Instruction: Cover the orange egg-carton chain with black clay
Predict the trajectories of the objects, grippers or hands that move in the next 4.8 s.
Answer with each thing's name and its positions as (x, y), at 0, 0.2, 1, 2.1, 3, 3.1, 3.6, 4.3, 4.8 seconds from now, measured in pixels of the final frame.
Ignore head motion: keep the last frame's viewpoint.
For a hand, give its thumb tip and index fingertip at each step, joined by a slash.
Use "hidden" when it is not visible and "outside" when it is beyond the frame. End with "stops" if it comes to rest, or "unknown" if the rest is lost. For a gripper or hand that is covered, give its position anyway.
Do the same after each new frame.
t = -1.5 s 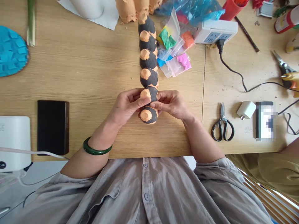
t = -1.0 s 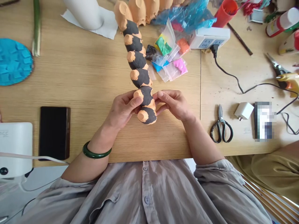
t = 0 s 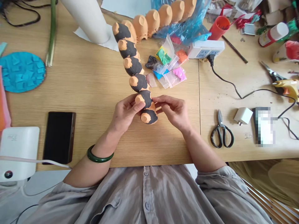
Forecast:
orange egg-carton chain with black clay: (135, 73) (131, 73) (140, 78) (136, 84) (136, 86) (136, 86) (136, 86) (139, 86) (138, 80)
left hand: (146, 101)/(147, 97) (144, 99)/(145, 96) (149, 103)/(150, 102) (147, 101)/(132, 113) (123, 89)/(154, 93) (121, 91)/(154, 93) (150, 105)/(148, 114) (143, 99)/(137, 100) (141, 95)/(134, 91)
right hand: (158, 105)/(149, 102) (160, 105)/(147, 99) (151, 100)/(153, 106) (146, 106)/(147, 106) (149, 107)/(143, 102) (147, 108)/(144, 107) (150, 109)/(144, 107) (150, 97)/(152, 101) (152, 100)/(149, 102)

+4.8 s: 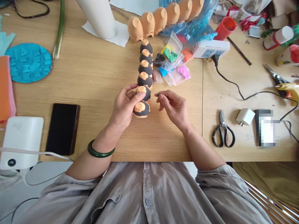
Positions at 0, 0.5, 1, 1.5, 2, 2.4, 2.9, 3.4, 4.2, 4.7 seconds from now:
orange egg-carton chain with black clay: (145, 75) (147, 67) (153, 74) (156, 75) (156, 75) (155, 75) (154, 69) (158, 72) stops
left hand: (146, 90)/(139, 86) (146, 90)/(141, 81) (149, 93)/(150, 89) (152, 96)/(153, 89) (150, 95)/(152, 91) (151, 95)/(151, 89) (149, 96)/(145, 83) (150, 97)/(149, 87) (150, 95)/(147, 85) (153, 99)/(146, 85)
right hand: (158, 95)/(153, 98) (157, 101)/(151, 96) (158, 103)/(147, 97) (157, 105)/(150, 98) (157, 108)/(148, 101) (155, 106)/(153, 100) (152, 102)/(155, 102) (158, 97)/(157, 106) (156, 99)/(154, 102) (150, 107)/(156, 105)

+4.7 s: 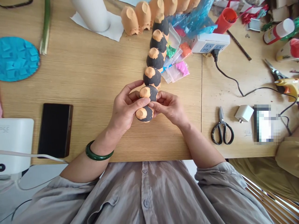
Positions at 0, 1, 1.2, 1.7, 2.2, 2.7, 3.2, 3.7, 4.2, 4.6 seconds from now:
orange egg-carton chain with black clay: (154, 68) (151, 67) (151, 66) (154, 69) (154, 70) (153, 61) (149, 61) (156, 63) (152, 62) (138, 57)
left hand: (151, 97)/(142, 82) (144, 90)/(141, 81) (145, 91)/(141, 80) (146, 93)/(144, 83) (149, 95)/(142, 81) (147, 94)/(140, 76) (140, 89)/(139, 78) (146, 95)/(142, 78) (142, 91)/(140, 76) (134, 87)/(130, 71)
right hand: (147, 106)/(154, 103) (155, 94)/(151, 98) (150, 101)/(150, 99) (151, 101)/(152, 102) (148, 106)/(153, 102) (152, 98)/(150, 104) (150, 98)/(148, 101) (150, 106)/(152, 108) (153, 97)/(148, 96) (154, 104)/(141, 89)

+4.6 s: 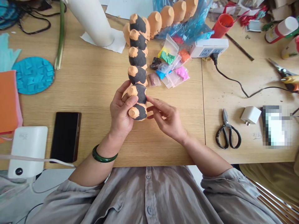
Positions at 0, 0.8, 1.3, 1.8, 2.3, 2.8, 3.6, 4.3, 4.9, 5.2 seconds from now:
orange egg-carton chain with black clay: (138, 67) (148, 72) (157, 80) (156, 77) (154, 78) (155, 81) (147, 72) (147, 75) (143, 71) (138, 79)
left hand: (135, 94)/(131, 80) (139, 96)/(140, 86) (146, 101)/(147, 90) (145, 100)/(144, 87) (147, 102)/(142, 86) (149, 102)/(144, 88) (144, 100)/(136, 83) (139, 96)/(138, 84) (143, 98)/(132, 78) (142, 95)/(131, 83)
right hand: (155, 110)/(142, 96) (152, 100)/(149, 105) (152, 109)/(156, 111) (151, 108)/(155, 110) (147, 110)/(154, 113) (148, 112)/(154, 115) (146, 107)/(148, 113) (149, 106)/(148, 113) (155, 96)/(149, 103) (150, 103)/(146, 101)

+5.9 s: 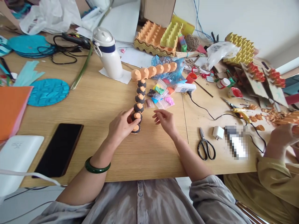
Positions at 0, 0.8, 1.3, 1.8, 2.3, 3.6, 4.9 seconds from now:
small clear bag of black clay: (151, 93) (154, 109) (153, 118) (150, 122) (148, 119) (146, 121) (150, 123)
left hand: (139, 118)/(135, 109) (150, 124)/(154, 116) (155, 125)/(153, 124) (150, 123)/(150, 125) (148, 124)/(148, 129) (149, 126)/(144, 135) (147, 117)/(149, 114)
right hand: (155, 112)/(152, 112) (158, 111)/(157, 118) (156, 120)/(155, 129) (150, 124)/(152, 128) (151, 125)/(153, 131) (154, 126)/(147, 121) (154, 121)/(149, 119)

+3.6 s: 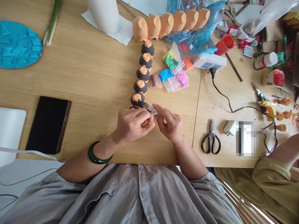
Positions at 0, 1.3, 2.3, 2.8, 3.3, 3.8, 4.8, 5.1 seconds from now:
small clear bag of black clay: (148, 109) (153, 113) (146, 118) (145, 117) (151, 110) (148, 109) stops
left hand: (151, 114)/(144, 125) (151, 104)/(153, 98) (151, 104)/(151, 111) (151, 103)/(149, 112) (149, 101)/(151, 97) (148, 101)/(150, 99) stops
right hand: (158, 115)/(149, 107) (159, 110)/(153, 106) (148, 118)/(143, 121) (146, 120)/(143, 119) (156, 111)/(152, 107) (150, 117)/(147, 109) (154, 113)/(146, 112) (156, 113)/(150, 114)

